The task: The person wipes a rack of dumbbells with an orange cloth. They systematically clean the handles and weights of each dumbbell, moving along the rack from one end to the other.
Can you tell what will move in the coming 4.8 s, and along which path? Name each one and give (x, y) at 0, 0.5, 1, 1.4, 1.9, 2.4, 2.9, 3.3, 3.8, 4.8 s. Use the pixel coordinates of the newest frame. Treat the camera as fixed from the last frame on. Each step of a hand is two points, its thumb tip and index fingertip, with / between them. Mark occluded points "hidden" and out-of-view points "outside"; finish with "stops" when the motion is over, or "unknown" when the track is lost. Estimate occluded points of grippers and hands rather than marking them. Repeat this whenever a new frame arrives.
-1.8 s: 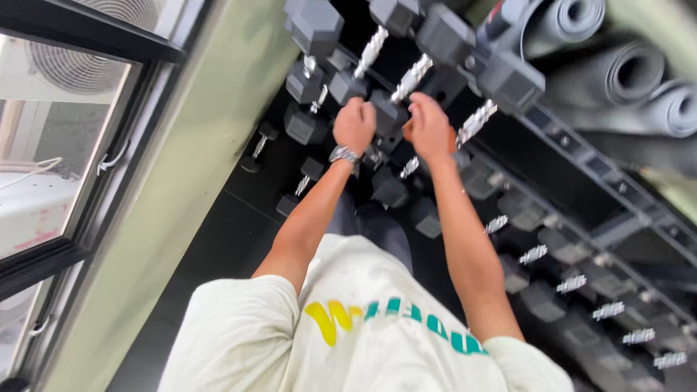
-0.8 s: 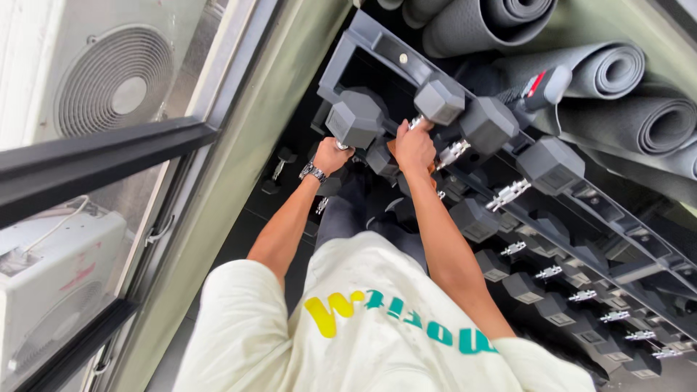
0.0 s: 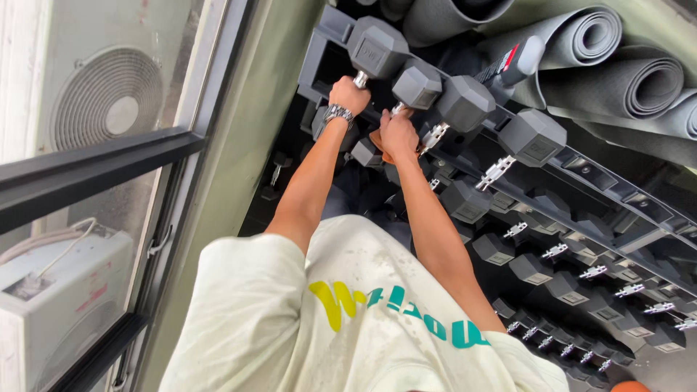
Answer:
orange cloth: (383, 146) (387, 142) (385, 143) (418, 221) (424, 253) (389, 266) (346, 250) (357, 255) (364, 252) hidden
large black hex dumbbell: (323, 203) (323, 203) (323, 203) (323, 203) (323, 203) (323, 203) (325, 200) (328, 210) (356, 223) hidden
left hand: (363, 87)/(356, 86) (362, 86)/(357, 79) (363, 85)/(356, 78) (351, 120)/(339, 97) (330, 229)/(327, 228) (322, 250)/(321, 247) (334, 207)/(325, 200) (343, 212)/(337, 209) (364, 223)/(356, 223) (375, 161)/(367, 158)
right hand: (383, 107)/(400, 111) (384, 106)/(389, 109) (385, 108)/(397, 111) (425, 187)/(418, 190) (428, 226)/(420, 235) (372, 249)/(372, 248) (340, 234)/(337, 235) (354, 234)/(353, 235) (360, 240)/(363, 229) (376, 172)/(373, 171)

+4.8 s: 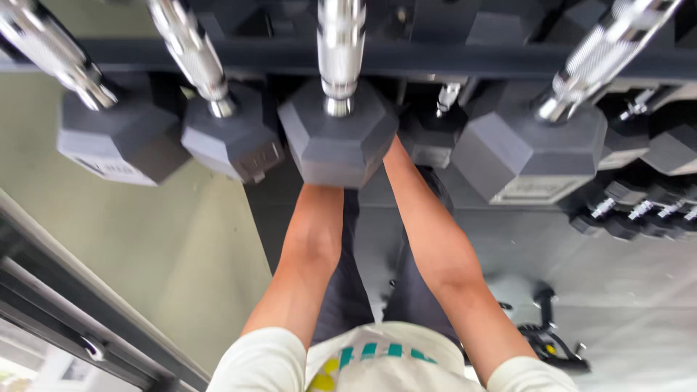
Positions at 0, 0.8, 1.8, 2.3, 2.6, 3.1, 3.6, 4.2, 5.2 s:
orange cloth: hidden (350, 206) (351, 255) (412, 260) (500, 261) (500, 211) (580, 101) (539, 64) (515, 299)
large black hex dumbbell: (599, 60) (599, 60) (599, 60) (599, 60) (599, 60) (599, 60) (656, 52) (582, 17) (663, 72)
small black hex dumbbell: (241, 154) (241, 154) (323, 229) (383, 215) outside outside (476, 6) (432, 131) (449, 4)
left hand: (346, 85)/(335, 85) (275, 172)/(265, 177) (337, 208)/(335, 207) (404, 164)/(388, 153) outside outside outside (457, 74)/(440, 104) outside
right hand: (347, 111)/(346, 106) (339, 189)/(350, 164) (337, 235)/(337, 228) (395, 242)/(388, 219) (521, 230)/(538, 177) (529, 166)/(574, 143) (640, 16)/outside outside (541, 270)/(542, 264)

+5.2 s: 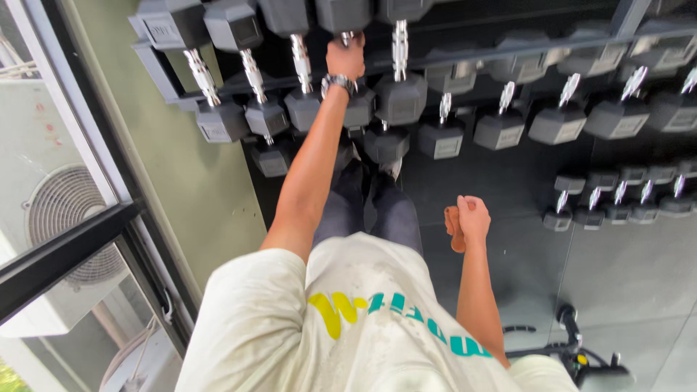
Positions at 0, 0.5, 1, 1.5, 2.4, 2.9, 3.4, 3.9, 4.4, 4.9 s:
orange cloth: (454, 228) (443, 218) (566, 230) (643, 291) (574, 212) (558, 235) (556, 254) (539, 249) (477, 169) (503, 53)
small black hex dumbbell: (347, 57) (357, 76) stops
medium black hex dumbbell: (562, 203) (562, 203) (562, 203) (562, 203) (562, 203) (521, 197) (558, 240) (531, 239) (468, 155) (482, 27)
left hand: (361, 35)/(356, 46) (405, 101)/(388, 91) outside (677, 291)/(676, 273) (556, 197)/(559, 196) (517, 204)/(514, 200) (554, 240)/(544, 230) (536, 224)/(529, 212) (467, 138)/(462, 132) (487, 11)/(472, 15)
right hand: (460, 199)/(465, 200) (455, 193)/(450, 191) (597, 236)/(576, 217) (662, 302)/(660, 284) (572, 214)/(572, 213) (565, 232)/(560, 226) (573, 239)/(562, 234) (533, 229)/(523, 222) (467, 149)/(459, 142) (493, 8)/(507, 1)

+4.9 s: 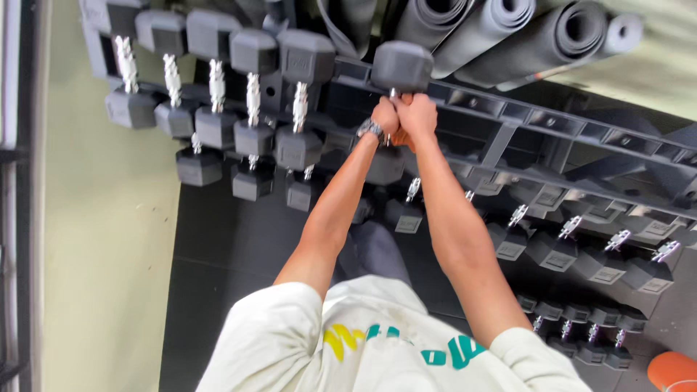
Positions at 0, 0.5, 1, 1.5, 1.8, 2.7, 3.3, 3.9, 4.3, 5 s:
orange cloth: (400, 136) (399, 141) (397, 131) (424, 54) (406, 66) (304, 163) (255, 211) (263, 124) (265, 124) (314, 126)
large black hex dumbbell: (301, 105) (301, 105) (301, 105) (301, 105) (301, 105) (301, 105) (301, 105) (301, 105) (301, 105) (315, 104)
small black hex dumbbell: (253, 96) (253, 96) (255, 119) (258, 119) (255, 116) (261, 119) (242, 167) (256, 86) (259, 85) (266, 89)
left hand: (404, 104)/(396, 104) (374, 102)/(358, 95) (278, 109)/(251, 112) (280, 111)/(235, 90) (285, 116)/(240, 84) (284, 121)/(260, 84) (264, 165)/(246, 126) (225, 99)/(210, 73) (233, 122)/(226, 106) (281, 94)/(275, 93)
right hand: (394, 97)/(410, 98) (396, 103)/(406, 105) (394, 95)/(408, 92) (399, 71)/(414, 45) (389, 95)/(378, 71) (266, 130)/(268, 124) (248, 177)/(260, 177) (258, 86)/(273, 97) (262, 86)/(279, 92) (314, 94)/(328, 93)

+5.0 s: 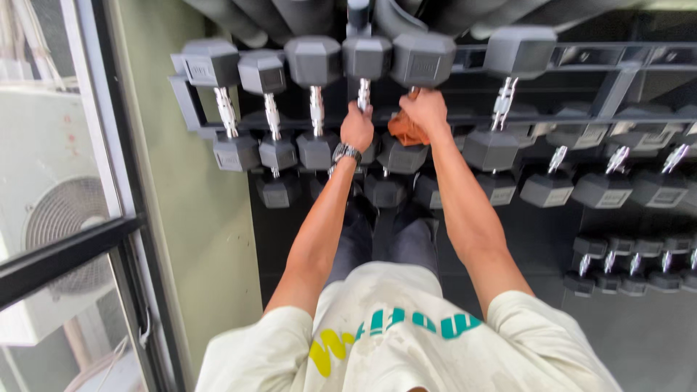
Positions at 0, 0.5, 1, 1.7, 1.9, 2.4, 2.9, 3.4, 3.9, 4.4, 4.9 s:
orange cloth: (407, 128) (415, 135) (382, 177) (413, 189) (433, 190) (441, 196) (585, 268) (626, 339) (658, 361) outside outside
small black hex dumbbell: (363, 106) (364, 100) (364, 99) (364, 101) (363, 106) (378, 142) stops
left hand: (367, 105)/(357, 105) (369, 106)/(357, 103) (366, 104)/(352, 101) (369, 106)/(356, 104) (369, 105)/(356, 103) (453, 170)/(456, 175) (586, 235)/(581, 230) (627, 297)/(624, 298) (674, 338)/(633, 325) outside outside
right hand: (403, 96)/(415, 92) (409, 107)/(424, 103) (428, 154)/(387, 150) (429, 151)/(410, 156) (437, 156)/(434, 157) (456, 177)/(454, 162) (620, 292)/(615, 282) (643, 382)/(639, 375) (676, 363)/(671, 356) outside outside

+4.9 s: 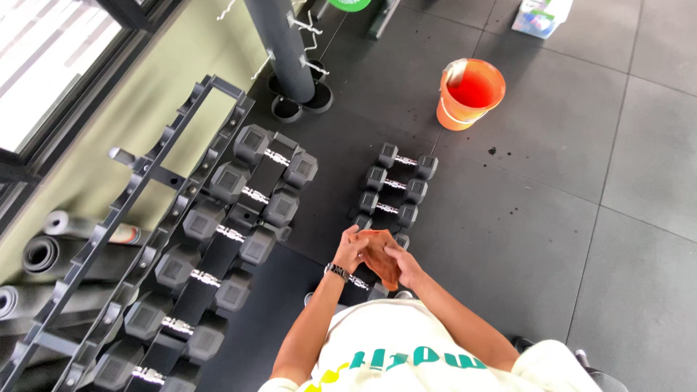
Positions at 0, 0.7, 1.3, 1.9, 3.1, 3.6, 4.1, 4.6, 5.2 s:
orange cloth: (380, 257) (359, 276) (354, 299) (348, 305) (194, 331) (155, 385) outside outside outside
medium black hex dumbbell: (357, 282) (357, 282) (365, 282) (367, 289) (286, 315) (146, 365) (36, 372) (46, 369) outside
left hand: (366, 240)/(359, 230) (355, 283)/(347, 282) (358, 318)/(350, 319) (356, 313)/(352, 322) (216, 330)/(217, 327) (145, 356)/(143, 359) outside outside outside
right hand: (387, 247)/(378, 243) (366, 279)/(365, 277) (361, 289)/(364, 282) (359, 297)/(366, 295) (274, 319)/(281, 317) (146, 361)/(150, 364) (37, 373)/(44, 370) (38, 370)/(53, 352) outside

